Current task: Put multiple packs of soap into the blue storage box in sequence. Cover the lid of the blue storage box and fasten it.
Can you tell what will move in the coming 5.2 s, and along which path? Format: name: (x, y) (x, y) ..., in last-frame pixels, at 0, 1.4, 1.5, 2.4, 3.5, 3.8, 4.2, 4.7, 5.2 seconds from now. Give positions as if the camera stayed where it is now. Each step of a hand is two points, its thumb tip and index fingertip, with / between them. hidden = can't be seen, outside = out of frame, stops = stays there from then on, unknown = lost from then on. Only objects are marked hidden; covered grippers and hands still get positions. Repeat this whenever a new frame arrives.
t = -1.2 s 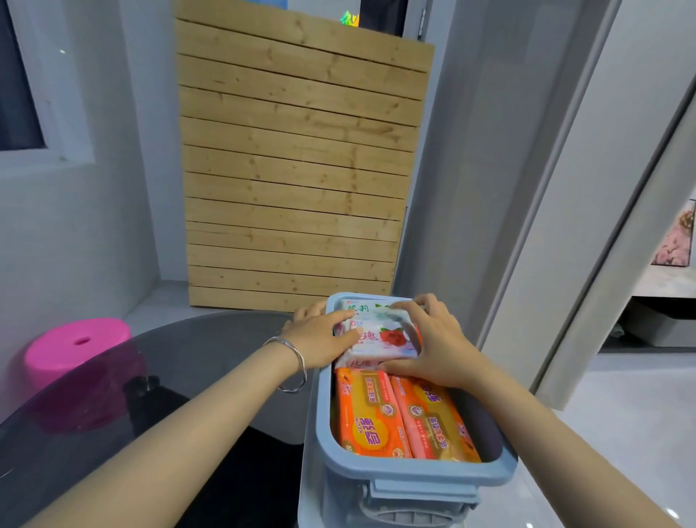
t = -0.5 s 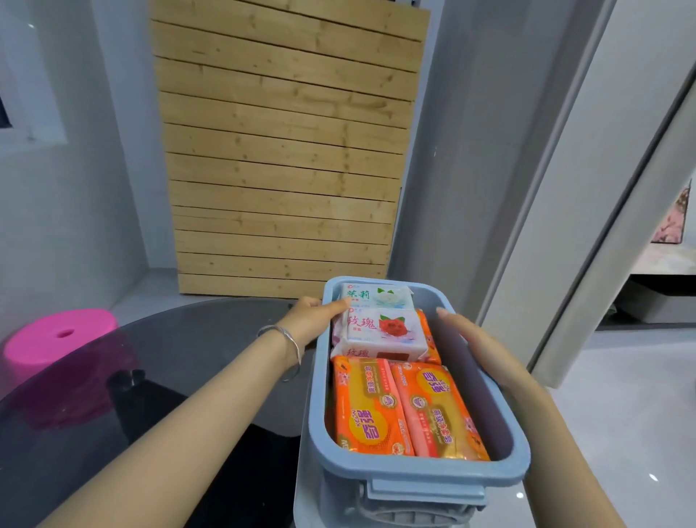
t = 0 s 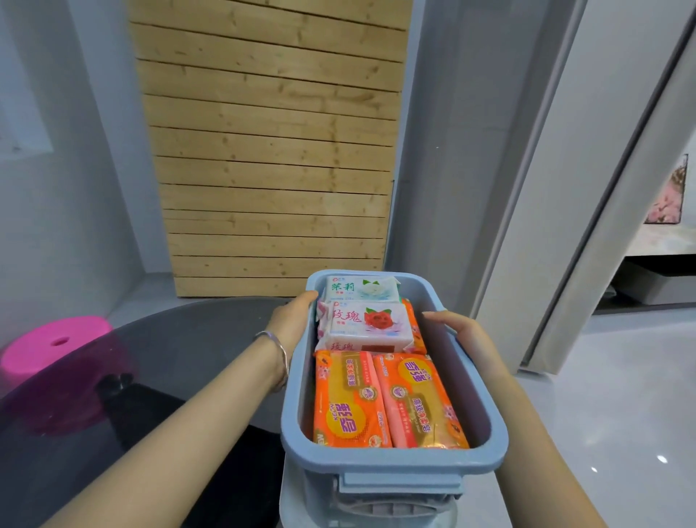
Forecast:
blue storage box: (383, 394) (147, 428) (110, 483) (110, 483) (110, 483) (110, 483) outside (209, 454) (232, 430)
white box lid with grey handle: (296, 495) (296, 495) (296, 495) (410, 437) (105, 363) (108, 393) (118, 396) (194, 342) (224, 327)
left hand: (319, 293)/(329, 317) (129, 304)/(114, 302) (167, 314)/(173, 291) (293, 381)/(301, 370) (81, 327)/(95, 329) (74, 366)/(87, 371) (82, 369)/(117, 373) (166, 344)/(162, 354) (195, 325)/(162, 345)
right hand: (415, 314)/(404, 317) (306, 309)/(277, 320) (321, 340)/(293, 348) (444, 357)/(434, 354) (217, 366)/(213, 330) (229, 381)/(223, 353) (239, 378)/(219, 362) (270, 390)/(287, 375) (303, 361)/(352, 331)

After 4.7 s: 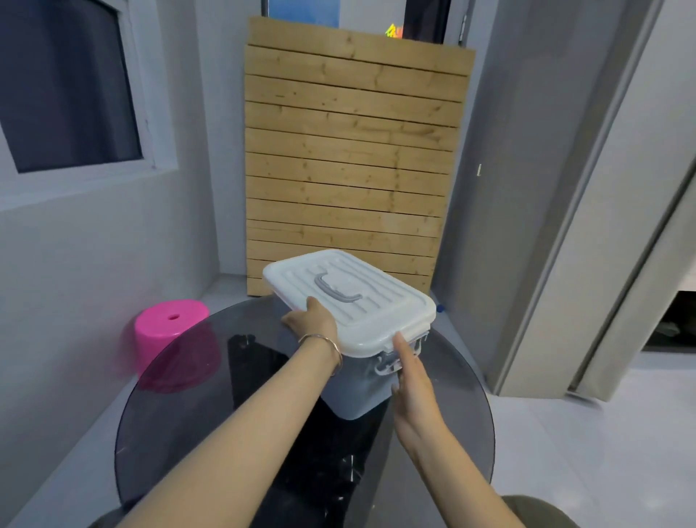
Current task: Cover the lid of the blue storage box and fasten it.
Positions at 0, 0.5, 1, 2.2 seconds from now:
blue storage box: (355, 365) (362, 357) (346, 333) (343, 335)
white box lid with grey handle: (348, 294) (357, 291) (353, 285) (363, 293)
left hand: (312, 301)/(302, 311) (328, 292)/(299, 307) (298, 271)/(298, 281) (279, 286)/(277, 277)
right hand: (390, 333)/(389, 334) (403, 323)/(435, 309) (421, 303)/(432, 296) (295, 269)/(290, 266)

